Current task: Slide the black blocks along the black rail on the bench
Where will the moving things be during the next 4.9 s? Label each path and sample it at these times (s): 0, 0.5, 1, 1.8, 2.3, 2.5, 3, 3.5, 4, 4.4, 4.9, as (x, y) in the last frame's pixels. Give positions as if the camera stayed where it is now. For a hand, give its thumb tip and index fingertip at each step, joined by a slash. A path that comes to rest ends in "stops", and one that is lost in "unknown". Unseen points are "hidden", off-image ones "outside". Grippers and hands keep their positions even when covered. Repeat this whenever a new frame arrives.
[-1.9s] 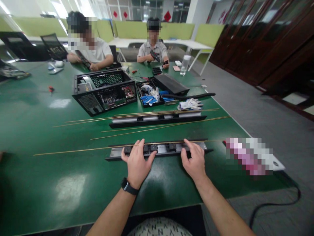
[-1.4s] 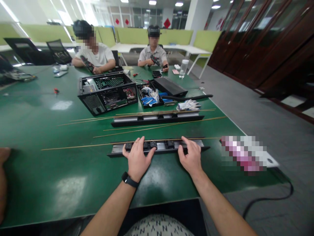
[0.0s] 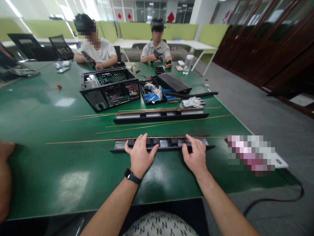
black slider block: (189, 144) (189, 144) (193, 148) (194, 150) (194, 149) (194, 149) (195, 149) (202, 148) (206, 146) (208, 148) (192, 148)
long thin brass rod: (149, 138) (150, 138) (152, 141) (153, 142) (152, 142) (152, 142) (152, 142) (159, 140) (164, 140) (164, 140) (151, 142)
right hand: (185, 144)/(186, 136) (186, 145)/(186, 137) (189, 147)/(187, 140) (191, 147)/(188, 141) (190, 148)/(188, 141) (190, 148)/(188, 141) (191, 147)/(188, 141) (199, 145)/(196, 139) (203, 145)/(203, 138) (205, 145)/(203, 140) (189, 148)/(188, 141)

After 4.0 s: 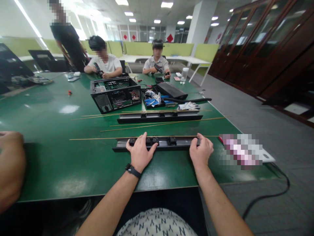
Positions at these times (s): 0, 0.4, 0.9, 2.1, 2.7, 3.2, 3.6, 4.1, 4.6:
black slider block: (198, 141) (200, 142) (186, 142) (185, 142) (182, 142) (181, 142) (184, 142) (195, 142) (201, 141)
long thin brass rod: (161, 136) (162, 137) (150, 137) (151, 137) (148, 137) (147, 137) (148, 137) (157, 137) (164, 137)
right hand: (195, 139)/(196, 135) (197, 139)/(196, 136) (183, 142)/(182, 136) (182, 142)/(182, 135) (180, 143)/(180, 135) (178, 144)/(179, 136) (181, 142)/(181, 136) (192, 139)/(192, 135) (198, 139)/(202, 134)

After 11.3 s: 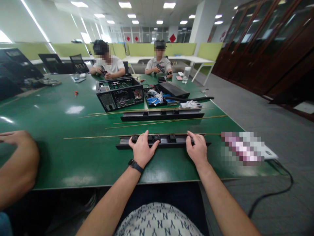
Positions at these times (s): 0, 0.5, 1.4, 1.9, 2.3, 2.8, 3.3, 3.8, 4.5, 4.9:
black slider block: (192, 139) (192, 138) (192, 139) (192, 139) (192, 139) (199, 139) (204, 139) (203, 139) (186, 139) (182, 139)
long thin brass rod: (158, 134) (155, 134) (156, 134) (156, 134) (156, 134) (161, 134) (168, 134) (165, 135) (153, 135) (151, 135)
right hand: (188, 137)/(187, 132) (188, 137)/(187, 132) (189, 137)/(187, 132) (188, 137)/(187, 133) (189, 137)/(187, 132) (196, 136)/(195, 132) (201, 136)/(203, 132) (201, 136)/(199, 133) (182, 140)/(183, 133) (179, 142)/(180, 132)

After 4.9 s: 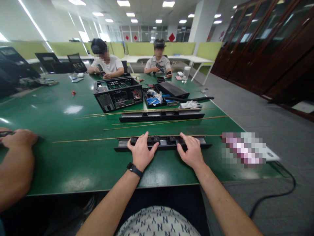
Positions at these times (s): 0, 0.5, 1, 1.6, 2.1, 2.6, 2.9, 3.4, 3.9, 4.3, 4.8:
black slider block: (183, 141) (191, 140) (200, 140) (208, 139) (206, 140) (196, 140) (192, 141) (185, 141) (189, 141) (184, 140) (185, 141)
long thin brass rod: (150, 136) (155, 136) (161, 136) (171, 136) (168, 137) (160, 136) (157, 136) (151, 136) (153, 136) (148, 136) (149, 136)
right hand: (179, 144)/(180, 134) (188, 139)/(188, 134) (198, 137)/(197, 133) (205, 137)/(209, 133) (204, 138)/(203, 134) (193, 138)/(193, 134) (187, 139)/(189, 134) (181, 143)/(183, 134) (185, 140)/(186, 134) (180, 143)/(182, 134) (181, 143)/(182, 134)

